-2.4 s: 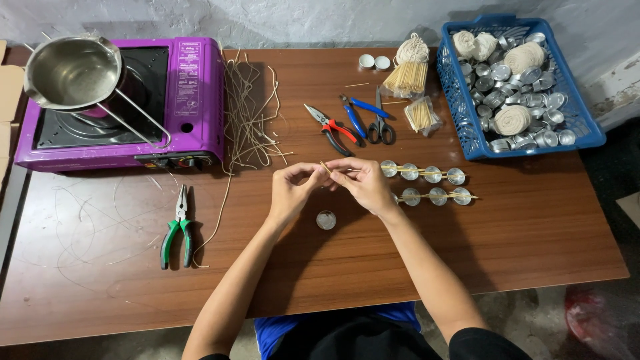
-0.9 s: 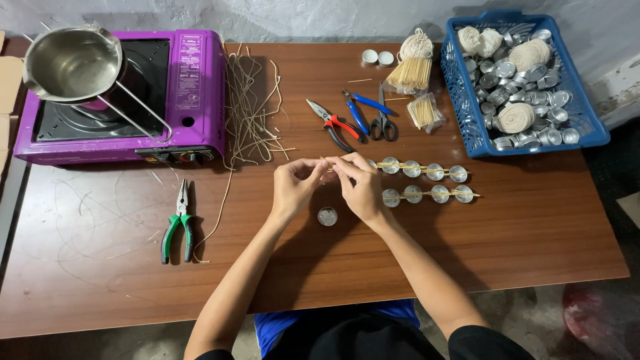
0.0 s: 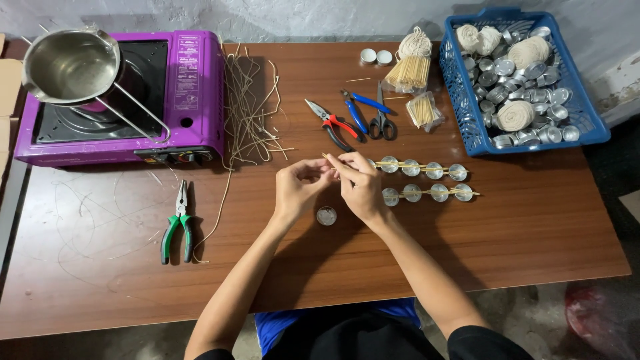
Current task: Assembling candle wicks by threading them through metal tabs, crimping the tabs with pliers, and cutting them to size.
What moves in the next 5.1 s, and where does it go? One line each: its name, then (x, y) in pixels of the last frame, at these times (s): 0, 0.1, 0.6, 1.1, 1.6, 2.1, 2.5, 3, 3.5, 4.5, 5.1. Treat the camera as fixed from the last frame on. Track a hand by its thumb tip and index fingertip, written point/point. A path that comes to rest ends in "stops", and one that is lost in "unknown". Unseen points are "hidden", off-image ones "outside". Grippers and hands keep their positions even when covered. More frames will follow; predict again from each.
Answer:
short waxed wick with metal tab: (327, 158) (327, 158) (319, 169) (320, 172) (315, 178) (315, 180) (322, 174) (327, 166) (324, 169) (319, 169) (324, 164)
left hand: (335, 174)/(327, 162) (328, 169)/(327, 162) (310, 161)/(309, 160) (318, 176)/(317, 171) (311, 176)/(311, 176) (313, 176)/(318, 172) (319, 170)/(317, 169) (321, 168)/(320, 167) (322, 170)/(320, 169) (319, 171)/(317, 171) (322, 171)/(325, 165)
right hand: (340, 163)/(326, 156) (340, 164)/(326, 156) (332, 172)/(321, 177) (330, 175)/(319, 170) (322, 178)/(315, 179) (322, 180)/(317, 183) (328, 174)/(323, 173) (334, 167)/(329, 163) (331, 171)/(325, 169) (330, 170)/(321, 168) (335, 167)/(325, 162)

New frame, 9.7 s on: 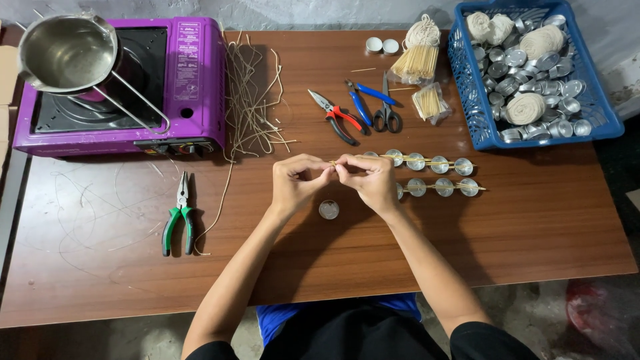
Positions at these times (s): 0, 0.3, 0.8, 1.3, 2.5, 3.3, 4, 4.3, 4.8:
short waxed wick with metal tab: (333, 163) (335, 163) (331, 161) (327, 161) (328, 161) (292, 130) (300, 134) (314, 140) (318, 144)
red and black needle-nose pliers: (332, 110) (332, 110) hidden hidden hidden (330, 110) (342, 103) (351, 160) (344, 165)
left hand: (331, 170)/(332, 167) (333, 170)/(334, 167) (326, 162)/(328, 159) (321, 157)/(321, 155) (321, 159)/(322, 156) (290, 136)/(289, 127) (299, 141)/(299, 131) (314, 149)/(314, 139) (318, 153)/(314, 141)
right hand: (335, 166)/(335, 165) (336, 165)/(336, 165) (332, 165)/(329, 158) (331, 165)/(329, 163) (332, 160)/(327, 159) (330, 132)/(343, 120) (346, 109)/(352, 120) (356, 169)/(363, 173) (353, 181)/(360, 176)

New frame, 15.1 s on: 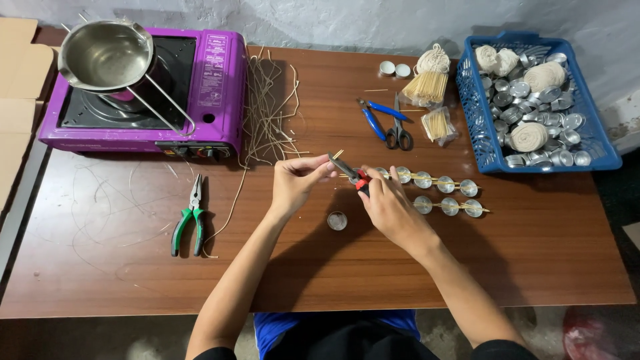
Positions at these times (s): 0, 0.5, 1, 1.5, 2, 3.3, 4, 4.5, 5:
short waxed wick with metal tab: (337, 156) (337, 157) (338, 158) (338, 157) (327, 148) (332, 159) (341, 200) (333, 197) (333, 197)
red and black needle-nose pliers: (360, 180) (360, 180) (358, 177) (357, 177) (377, 146) (347, 127) stops
left hand: (338, 166)/(331, 154) (337, 169)/(330, 154) (340, 170)/(333, 154) (340, 168)/(332, 156) (329, 158)/(324, 147) (335, 161)/(336, 158) (279, 158)/(280, 157) (296, 156)/(290, 153) (302, 153)/(298, 150)
right hand: (355, 194)/(369, 189) (355, 194)/(370, 190) (355, 193)/(370, 187) (353, 192)/(368, 186) (375, 162)/(386, 154) (331, 156)/(331, 150) (344, 191)/(343, 190) (345, 173)/(345, 169) (395, 127)/(400, 119)

